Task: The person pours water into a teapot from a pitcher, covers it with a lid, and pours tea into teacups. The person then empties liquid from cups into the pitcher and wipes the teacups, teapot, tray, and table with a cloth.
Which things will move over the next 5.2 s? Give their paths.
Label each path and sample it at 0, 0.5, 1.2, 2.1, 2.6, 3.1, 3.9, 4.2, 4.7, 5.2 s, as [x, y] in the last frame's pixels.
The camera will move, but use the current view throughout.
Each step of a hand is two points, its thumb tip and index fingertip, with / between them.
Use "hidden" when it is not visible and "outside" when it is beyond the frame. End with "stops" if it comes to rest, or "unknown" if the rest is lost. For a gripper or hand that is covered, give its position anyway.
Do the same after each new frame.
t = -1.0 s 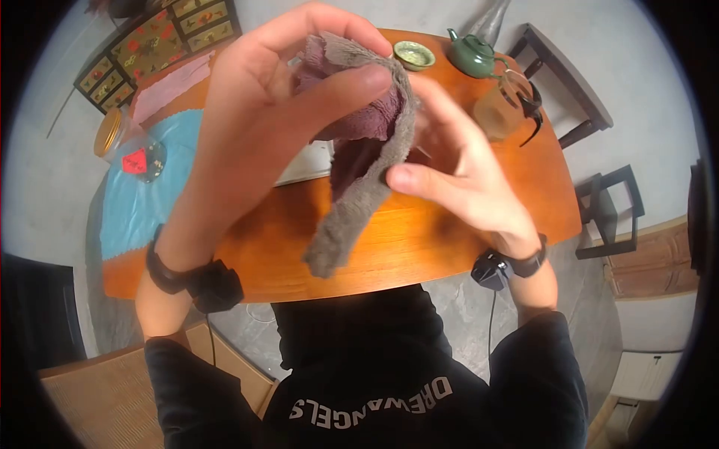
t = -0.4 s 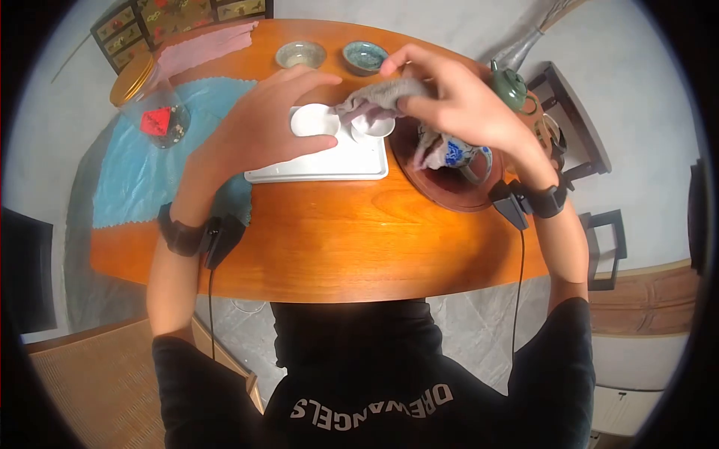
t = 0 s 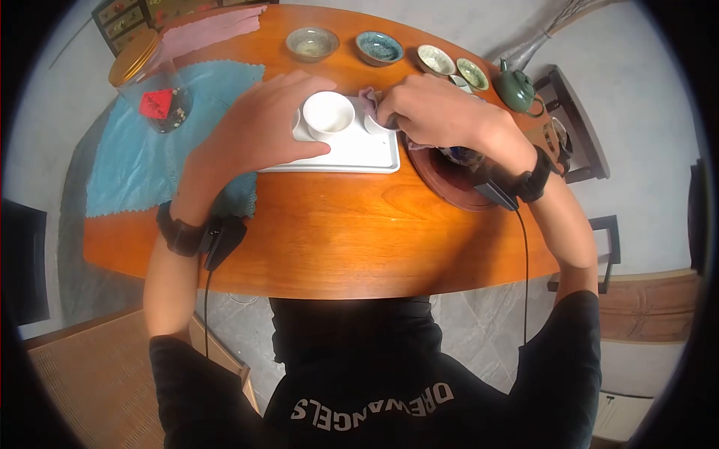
grey and purple cloth: [380, 110] [391, 111] [314, 115] [255, 124] [327, 20] [350, 10] [385, 30] [431, 62] [432, 61] [461, 69]
left hand: [316, 144]/[329, 89] [319, 135]/[324, 90] [323, 136]/[316, 95] [272, 150]/[272, 106] [273, 147]/[279, 100] [269, 135]/[272, 79] [247, 82]/[248, 41] [249, 66]/[251, 26] [438, 69]/[442, 25] [478, 164]/[493, 142]
right hand: [408, 113]/[400, 117] [420, 106]/[400, 112] [348, 121]/[341, 125] [285, 132]/[283, 134] [319, 6]/[315, 7] outside [403, 15]/[394, 9] [453, 70]/[440, 58] [447, 54]/[441, 50] [468, 76]/[464, 68]

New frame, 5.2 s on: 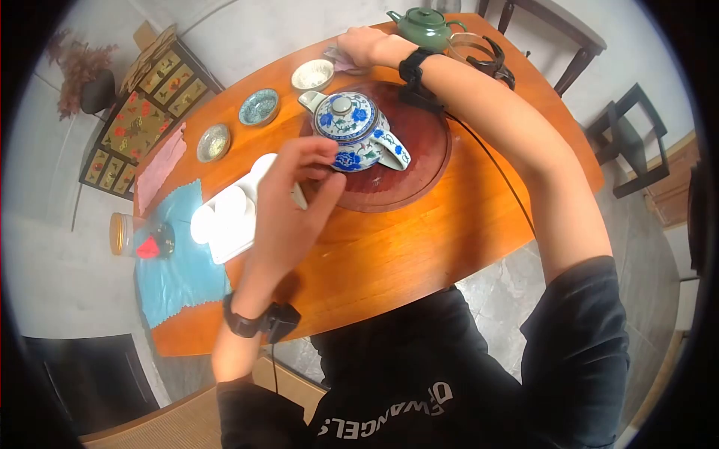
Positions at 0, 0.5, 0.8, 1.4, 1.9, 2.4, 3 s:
grey and purple cloth: [343, 59] [314, 53] [327, 112] [409, 182] [395, 265] [385, 140] [422, 162]
blue and white floral teapot: [349, 132] [349, 133] [351, 145] [331, 197] [304, 243] [304, 222] [317, 163]
left hand: [332, 179]/[334, 146] [420, 169]/[402, 140] [389, 163]/[403, 169] [346, 301]/[361, 298] [334, 353]/[343, 349] [312, 311]/[332, 306] [312, 217]/[328, 224]
right hand: [352, 61]/[347, 55] [327, 37]/[326, 35] [324, 96]/[319, 91] [391, 174]/[364, 146] [319, 293]/[314, 239] [410, 108]/[379, 97] [440, 166]/[433, 140]

